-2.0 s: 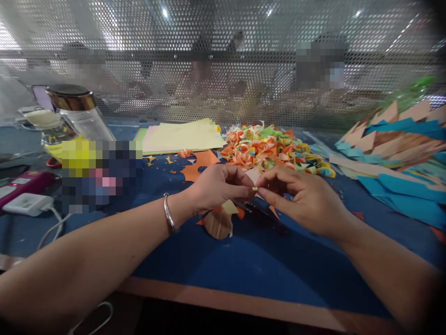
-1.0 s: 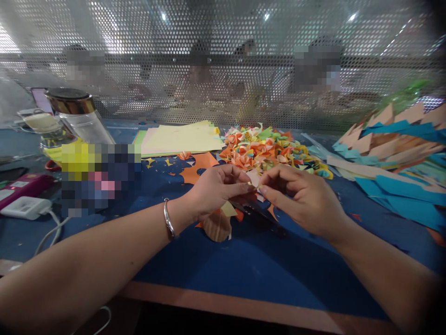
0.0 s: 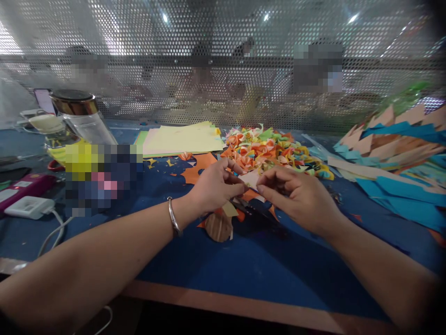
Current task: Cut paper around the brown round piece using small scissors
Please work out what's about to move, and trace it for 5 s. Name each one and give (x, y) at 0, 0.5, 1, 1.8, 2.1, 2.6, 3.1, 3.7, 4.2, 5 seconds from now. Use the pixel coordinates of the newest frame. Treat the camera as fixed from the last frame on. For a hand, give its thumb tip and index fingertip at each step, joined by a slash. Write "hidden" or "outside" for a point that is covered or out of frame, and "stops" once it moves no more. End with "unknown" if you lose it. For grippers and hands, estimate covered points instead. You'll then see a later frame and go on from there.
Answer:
small orange paper bow: hidden (246, 195) (246, 195) (242, 209) (243, 203) (248, 200) (250, 191) (251, 190) (252, 188) (255, 188)
thin pale pink paper strip: (245, 184) (238, 188) (231, 191) hidden hidden hidden hidden hidden hidden hidden
left hand: (250, 190)/(240, 176) (225, 178)/(228, 169) (225, 197)/(229, 191) (252, 227)/(243, 212) (238, 214)/(232, 212) (237, 207)/(236, 209) (246, 194)/(238, 190) (246, 196)/(240, 194) (247, 194)/(240, 193) (256, 196)/(246, 190)
right hand: (255, 187)/(261, 192) (260, 185)/(263, 188) (254, 197)/(257, 201) (256, 213)/(259, 214) (257, 214)/(258, 216) (258, 215)/(259, 216) (253, 198)/(257, 203) (253, 192)/(259, 200) (257, 190)/(259, 199) (258, 190)/(262, 200)

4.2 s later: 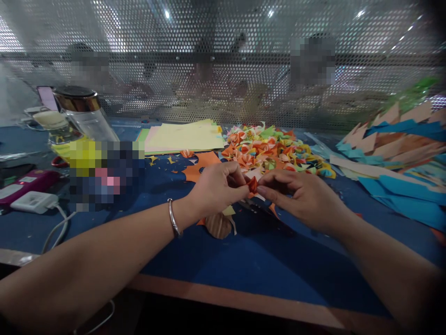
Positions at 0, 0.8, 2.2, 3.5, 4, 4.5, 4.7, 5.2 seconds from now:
small orange paper bow: (252, 185) (255, 185) (256, 187) (248, 170) (246, 176) stops
left hand: (247, 191)/(241, 190) (256, 193)/(246, 187) (257, 193)/(249, 183) (242, 180)/(241, 179) (240, 181)/(241, 178) (243, 182)/(243, 178) (241, 180)/(243, 172) (243, 181)/(243, 174)
right hand: (257, 187)/(259, 196) (259, 187)/(262, 197) (261, 192)/(264, 199) (251, 180)/(251, 181) (249, 181)/(249, 182) (251, 181)/(250, 182) (250, 181)/(250, 182) (250, 184)/(250, 187)

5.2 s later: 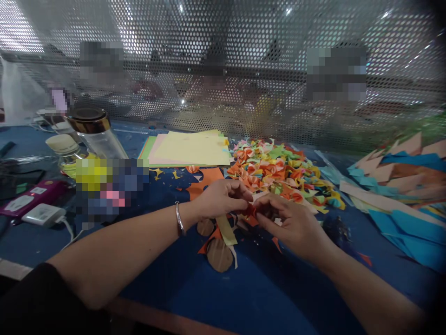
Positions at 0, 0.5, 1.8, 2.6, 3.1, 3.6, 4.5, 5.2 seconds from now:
small orange paper bow: (252, 209) (250, 216) (263, 200) (264, 200) (262, 201) (259, 204) stops
left hand: (249, 210)/(249, 202) (248, 214)/(249, 210) (247, 203)/(257, 205) (248, 206)/(259, 206) (250, 208)/(257, 206) (251, 207)/(255, 206) (258, 206)/(253, 205) (256, 204)/(255, 207)
right hand: (255, 213)/(255, 216) (254, 222)/(250, 222) (264, 208)/(262, 203) (266, 209)/(262, 203) (264, 208)/(261, 204) (260, 209)/(259, 206) (263, 210)/(260, 208) (264, 211)/(260, 210)

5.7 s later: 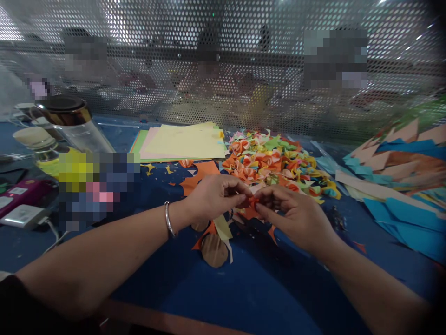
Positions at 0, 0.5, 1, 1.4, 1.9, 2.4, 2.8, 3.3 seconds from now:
left hand: (246, 200)/(250, 200) (243, 210)/(247, 207) (242, 211)/(244, 209) (242, 207)/(245, 205) (243, 209)/(243, 206) (244, 208)/(239, 205) (244, 210)/(245, 207) (242, 208)/(241, 206)

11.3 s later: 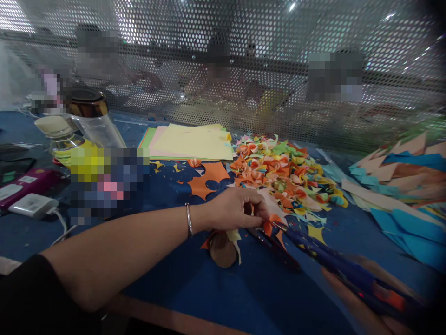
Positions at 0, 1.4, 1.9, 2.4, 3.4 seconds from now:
small orange paper bow: (271, 223) (255, 183) (255, 180) (256, 182) (258, 196)
dark blue glue gun: hidden hidden (357, 242) (341, 230) hidden
left hand: (264, 226)/(263, 224) (253, 189)/(246, 182) (252, 181)/(248, 180) (251, 183)/(248, 183) (256, 201)/(253, 194)

